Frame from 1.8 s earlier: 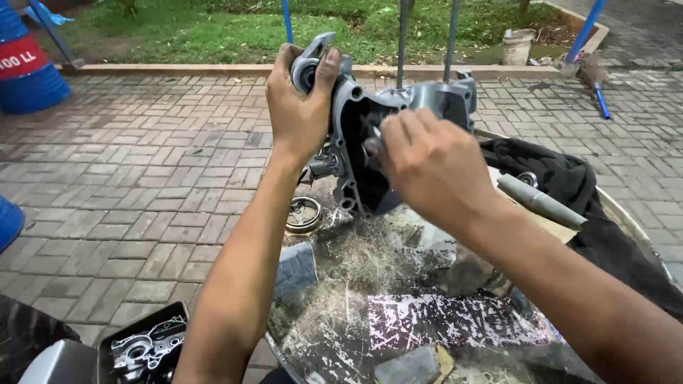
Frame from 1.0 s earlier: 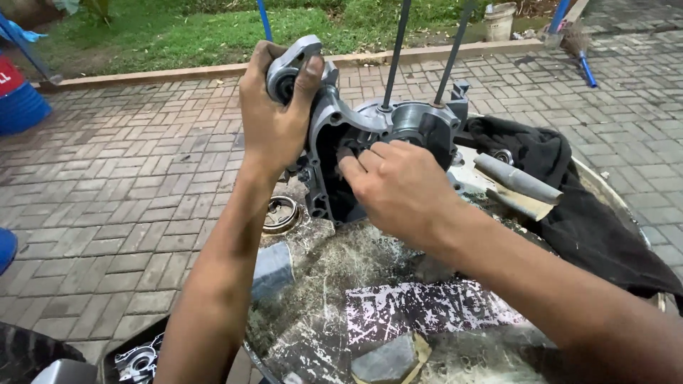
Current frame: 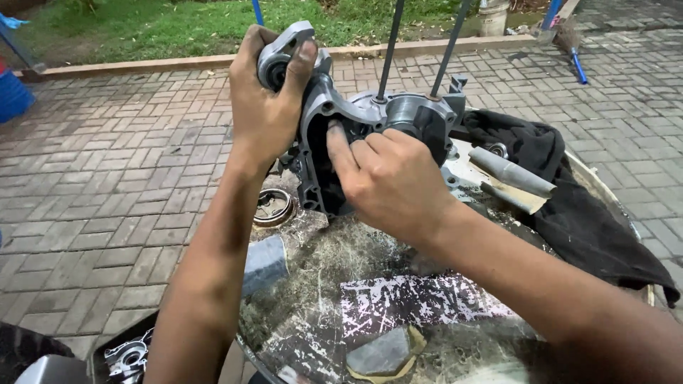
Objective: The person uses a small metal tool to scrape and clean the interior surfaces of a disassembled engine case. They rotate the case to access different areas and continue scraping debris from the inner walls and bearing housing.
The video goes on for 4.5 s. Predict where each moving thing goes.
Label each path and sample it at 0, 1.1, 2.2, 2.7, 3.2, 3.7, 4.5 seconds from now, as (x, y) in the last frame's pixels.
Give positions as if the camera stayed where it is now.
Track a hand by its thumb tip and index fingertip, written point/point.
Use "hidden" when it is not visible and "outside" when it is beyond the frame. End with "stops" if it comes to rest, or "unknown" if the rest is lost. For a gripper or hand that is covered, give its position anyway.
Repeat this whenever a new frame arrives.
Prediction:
grey metal engine case half with long studs: (368, 137) (362, 138) (363, 137) (359, 138) (359, 138) (358, 137) (361, 123)
left hand: (312, 45)/(297, 54) (312, 49)/(294, 55) (312, 47)/(294, 54) (307, 47)/(290, 55) (304, 51)/(291, 56) (305, 50)/(292, 54) (301, 26)/(288, 35)
right hand: (353, 158)/(332, 128) (351, 165)/(335, 144) (354, 163)/(335, 145) (352, 152)/(328, 129) (336, 150)/(328, 126) (333, 153)/(326, 128) (385, 121)/(377, 110)

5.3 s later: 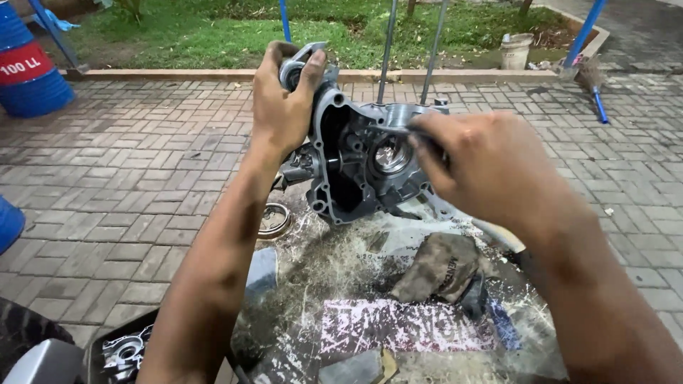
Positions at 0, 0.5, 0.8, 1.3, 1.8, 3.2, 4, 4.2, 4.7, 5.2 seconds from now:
grey metal engine case half with long studs: (374, 147) (365, 157) (366, 162) (362, 164) (359, 164) (352, 164) (345, 161) stops
thin metal scraping tool: (425, 140) (399, 151) (396, 181) (403, 192) (403, 197) (405, 157) (407, 182) (408, 178) (402, 184) (380, 201)
left hand: (319, 52)/(307, 57) (327, 56)/(319, 68) (335, 62)/(327, 66) (328, 64)/(322, 68) (319, 65)/(315, 71) (313, 66)/(308, 75) (301, 66)/(298, 77) stops
right hand: (418, 150)/(411, 140) (392, 160)/(387, 143) (377, 189)/(370, 177) (389, 202)/(377, 181) (393, 209)/(393, 219) (380, 157)/(383, 155) (369, 166)/(353, 166) (368, 169)/(353, 172) (375, 165)/(354, 165) (352, 188)/(350, 173)

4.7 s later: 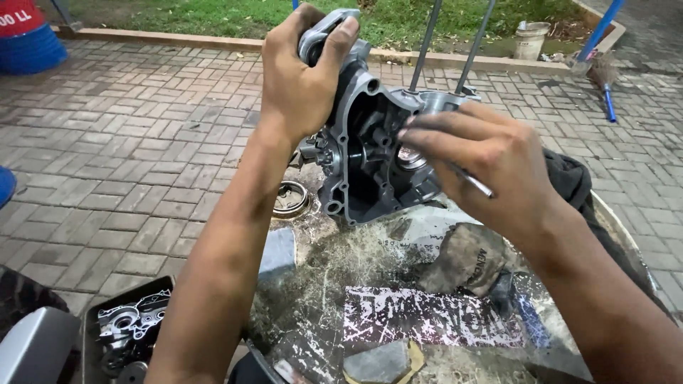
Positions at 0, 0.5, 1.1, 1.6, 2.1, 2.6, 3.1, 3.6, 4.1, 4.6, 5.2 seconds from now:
thin metal scraping tool: (454, 167) (426, 184) (441, 166) (453, 154) (435, 147) (424, 168) (426, 147) (422, 167) (423, 171) (408, 190) (418, 176)
right hand: (424, 144)/(399, 142) (396, 168)/(392, 151) (414, 164)/(420, 187) (431, 152)/(440, 182) (427, 152)/(423, 163) (408, 174)/(407, 164) (419, 155)/(414, 140) (408, 171)/(406, 157) (405, 174)/(398, 162) (402, 183)/(429, 210) (412, 180)/(419, 192)

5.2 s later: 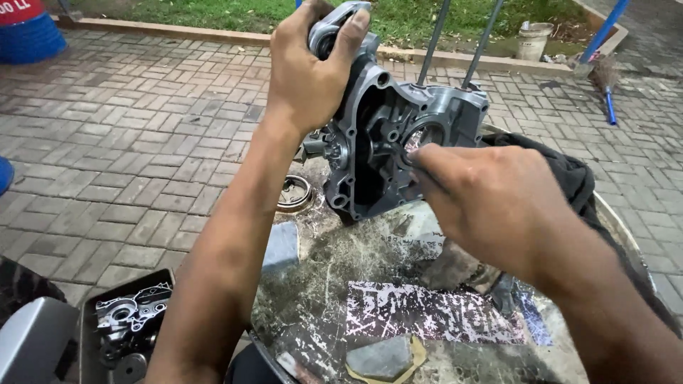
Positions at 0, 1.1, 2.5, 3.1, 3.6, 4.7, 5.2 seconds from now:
grey metal engine case half with long studs: (398, 132) (398, 131) (400, 130) (400, 133) (401, 128) (374, 114) (386, 128)
thin metal scraping tool: (425, 173) (430, 179) (430, 176) (457, 165) (472, 161) (420, 185) (418, 192)
left hand: (367, 15)/(356, 31) (365, 14)/(356, 26) (367, 15)/(353, 31) (370, 19)/(353, 35) (364, 12)/(353, 10) (294, 26)/(292, 5) outside/(364, 46)
right hand: (419, 177)/(426, 190) (420, 178)/(427, 187) (416, 184)/(414, 175) (432, 173)/(427, 158) (443, 162)/(446, 178) (413, 194)/(437, 199) (405, 196)/(431, 208)

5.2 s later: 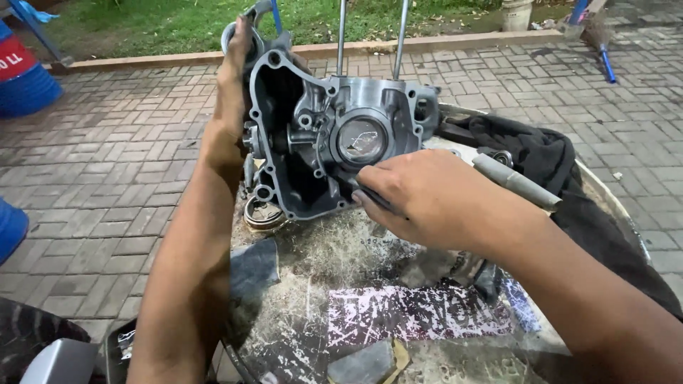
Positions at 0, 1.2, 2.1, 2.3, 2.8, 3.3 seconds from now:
grey metal engine case half with long studs: (333, 134) (346, 141) stops
thin metal scraping tool: (371, 194) (369, 204) (385, 178) (386, 183) (386, 181) (416, 154)
left hand: (242, 18)/(297, 58) (247, 35)/(266, 18) (250, 34)/(281, 16) (245, 36)/(273, 20) (250, 42)/(271, 20) (242, 43)/(272, 20)
right hand: (359, 200)/(388, 208) (342, 199)/(378, 231) (357, 166)/(390, 197) (358, 174)/(386, 214) (354, 167)/(389, 204) (380, 147)/(401, 179)

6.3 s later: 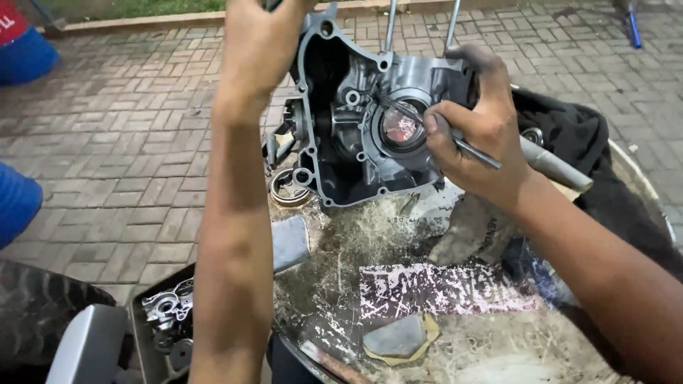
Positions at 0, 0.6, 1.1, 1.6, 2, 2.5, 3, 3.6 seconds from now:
thin metal scraping tool: (448, 137) (422, 176) (439, 143) (418, 183) (440, 162) (416, 189) (435, 159) (461, 138)
left hand: outside (307, 2)/(333, 6) (297, 6)/(341, 5) (297, 14)/(351, 34) (298, 18)/(345, 33) (293, 29)/(330, 29) (296, 20)/(344, 23) (297, 17)/(341, 29)
right hand: (430, 118)/(427, 123) (388, 167)/(394, 159) (400, 117)/(404, 125) (386, 164)/(396, 170) (396, 160)/(406, 166) (387, 171)/(403, 181) (394, 152)/(403, 157) (425, 121)/(444, 148)

